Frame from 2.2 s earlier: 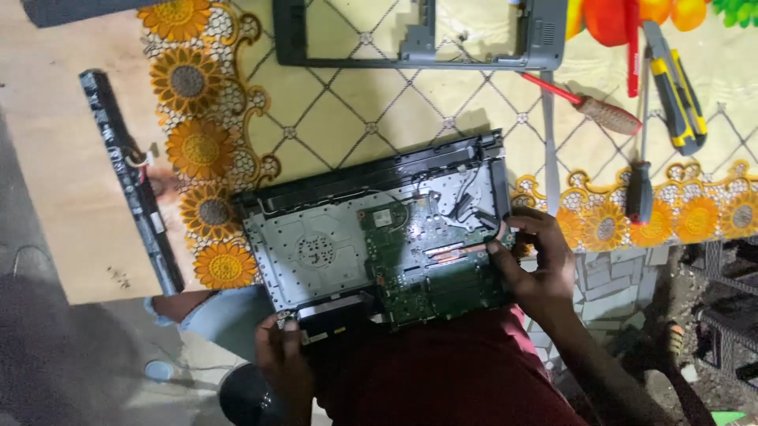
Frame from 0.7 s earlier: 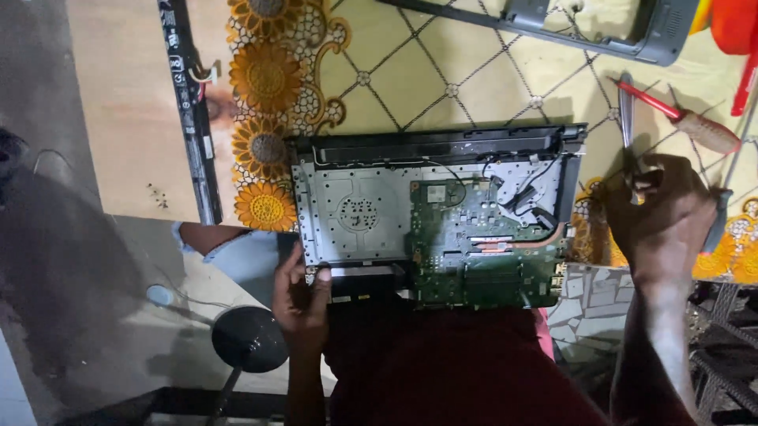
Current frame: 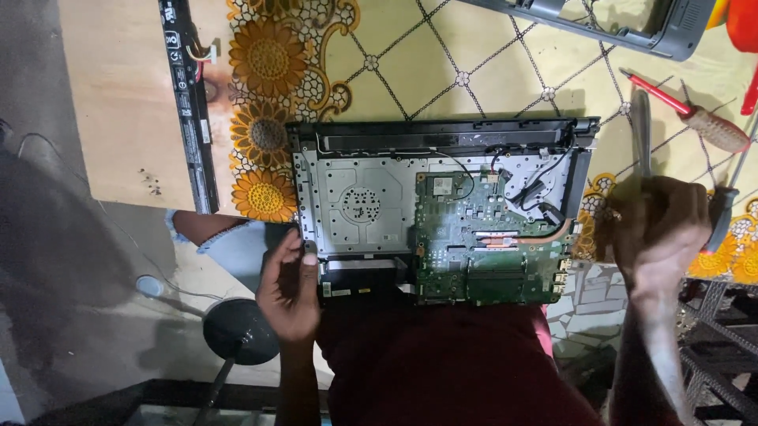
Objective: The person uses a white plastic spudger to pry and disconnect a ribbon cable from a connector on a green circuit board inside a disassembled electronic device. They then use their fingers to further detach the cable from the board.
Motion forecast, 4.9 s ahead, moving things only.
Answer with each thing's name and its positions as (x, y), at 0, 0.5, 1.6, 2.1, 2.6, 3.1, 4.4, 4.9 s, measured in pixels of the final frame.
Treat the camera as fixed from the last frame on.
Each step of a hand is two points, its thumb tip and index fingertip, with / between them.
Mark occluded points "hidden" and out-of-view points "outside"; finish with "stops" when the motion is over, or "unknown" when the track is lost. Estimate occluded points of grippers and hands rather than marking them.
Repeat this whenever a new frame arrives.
silver flat pry tool (table knife): (643, 163) hidden (613, 129) (605, 127) (598, 125) (603, 112) (596, 105) (587, 102)
left hand: (312, 259)/(292, 237) (364, 158)/(362, 136) (451, 130)/(421, 119) (455, 133)/(419, 118) (454, 131)/(419, 122) (457, 134)/(421, 123) (458, 130)/(421, 122) (476, 126)/(426, 117)
right hand: (638, 193)/(644, 194) (745, 244)/(732, 269) (551, 120)/(542, 120) (550, 120)/(545, 122) (544, 119)/(537, 121) (564, 112)/(535, 115) (563, 128)/(605, 131) (535, 115)/(502, 114)

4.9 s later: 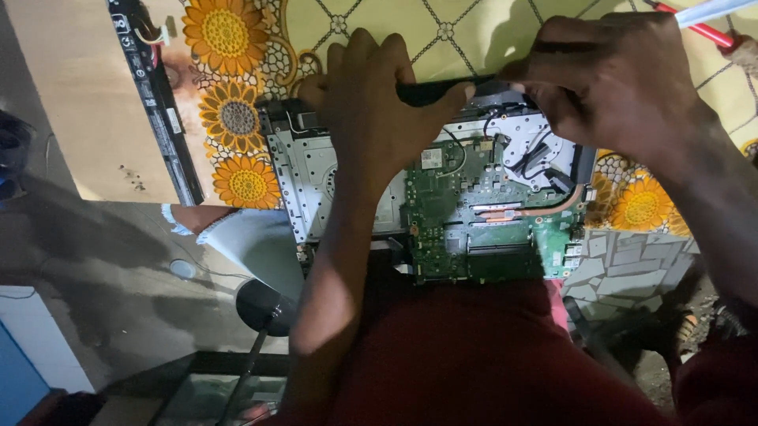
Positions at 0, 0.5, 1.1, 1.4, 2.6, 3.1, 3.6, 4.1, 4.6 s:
silver flat pry tool (table knife): (598, 50) (586, 49) (587, 48) (591, 49) (590, 53) (584, 52) (598, 63) (601, 71) (601, 72)
left hand: (467, 92)/(407, 88) (461, 95)/(406, 89) (444, 94)/(457, 92) (440, 96)/(458, 96) (434, 102)/(459, 93) (438, 103)/(458, 99) (442, 110)/(455, 103) stops
right hand: (539, 71)/(500, 74) (526, 77)/(518, 82) (528, 88)/(495, 78) (536, 85)/(495, 76) (520, 91)/(499, 86) (518, 90)/(500, 91) (512, 82)/(498, 94) (509, 107)/(498, 104) (512, 108)/(501, 105)

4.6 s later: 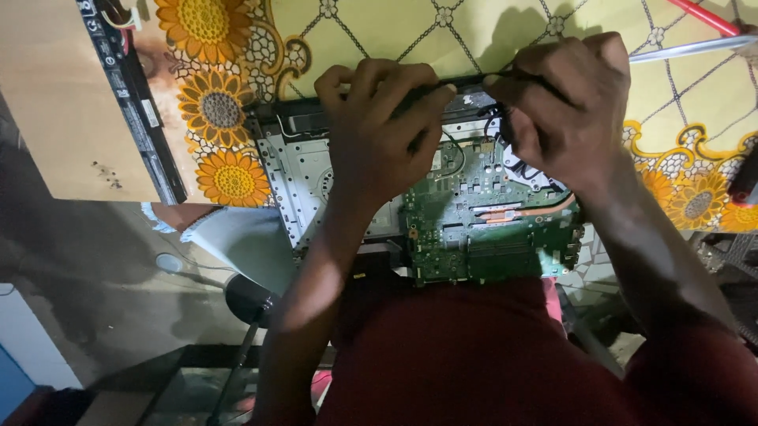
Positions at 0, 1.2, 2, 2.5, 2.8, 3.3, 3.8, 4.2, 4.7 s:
silver flat pry tool (table knife): (606, 63) (599, 63) (607, 69) (602, 61) (604, 70) (596, 63) (591, 61) (592, 73) (592, 63)
right hand: (513, 101)/(499, 97) (518, 79)/(490, 96) (508, 109)/(504, 96) (511, 93)/(494, 93) (514, 94)/(504, 98) (512, 99)/(492, 94) stops

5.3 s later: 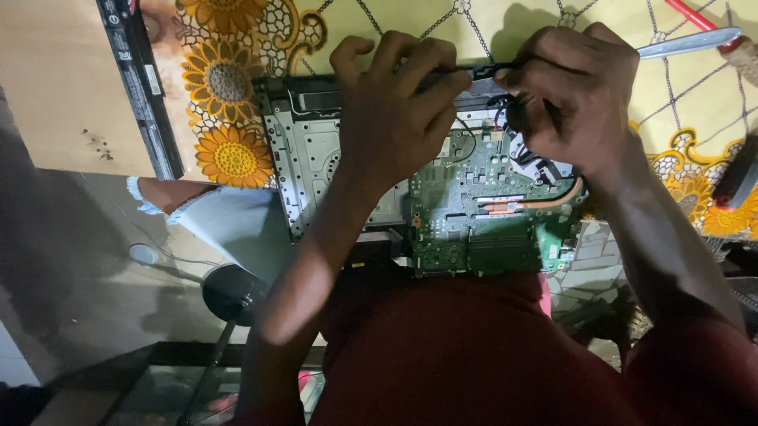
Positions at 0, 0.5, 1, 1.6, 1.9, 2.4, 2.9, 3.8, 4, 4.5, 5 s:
silver flat pry tool (table knife): (606, 58) (665, 74) (683, 77) (669, 61) (665, 63) (651, 59) (659, 56) (745, 125) (719, 141) (698, 146) (701, 147)
opened laptop with green circuit board: (424, 170) (426, 173) (428, 171) (422, 167) (422, 166) (422, 168) (422, 168) (434, 167) stops
left hand: (452, 89)/(465, 79) (445, 85)/(472, 71) (484, 91)/(496, 64) (488, 115)/(508, 74) (488, 116)/(507, 74) (489, 117)/(506, 69) (493, 123)/(499, 71) (487, 112)/(514, 74) (488, 114)/(514, 76) (502, 117)/(521, 77) (549, 121)/(580, 72)
right hand: (527, 87)/(503, 88) (576, 80)/(555, 71) (585, 85)/(560, 78) (585, 79)/(559, 77) (574, 83)/(551, 82) (566, 86)/(540, 86) (568, 80)/(538, 84) (727, 79)/(721, 75) (704, 93)/(699, 97) (693, 109)/(685, 106) (689, 106)/(685, 95)

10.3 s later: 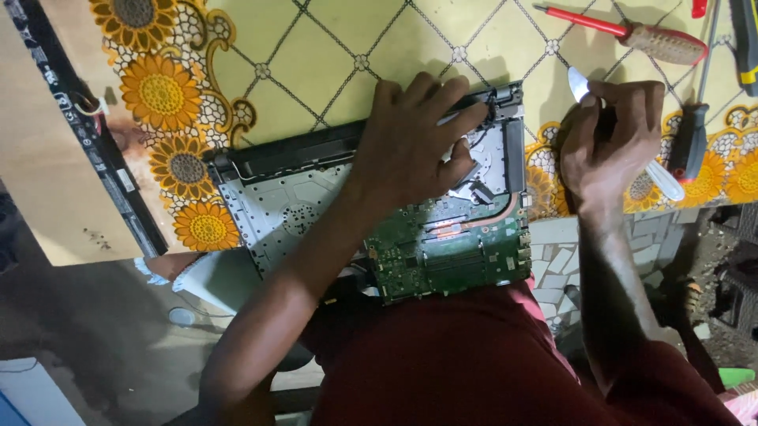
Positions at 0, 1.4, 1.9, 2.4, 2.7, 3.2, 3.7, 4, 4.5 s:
left hand: (460, 147)/(475, 108) (452, 110)/(467, 106) (462, 89)/(459, 124) (469, 88)/(461, 120) (458, 117)/(473, 113) (446, 109)/(467, 110) (442, 116)/(474, 110) (451, 114)/(474, 109) (456, 114)/(477, 111)

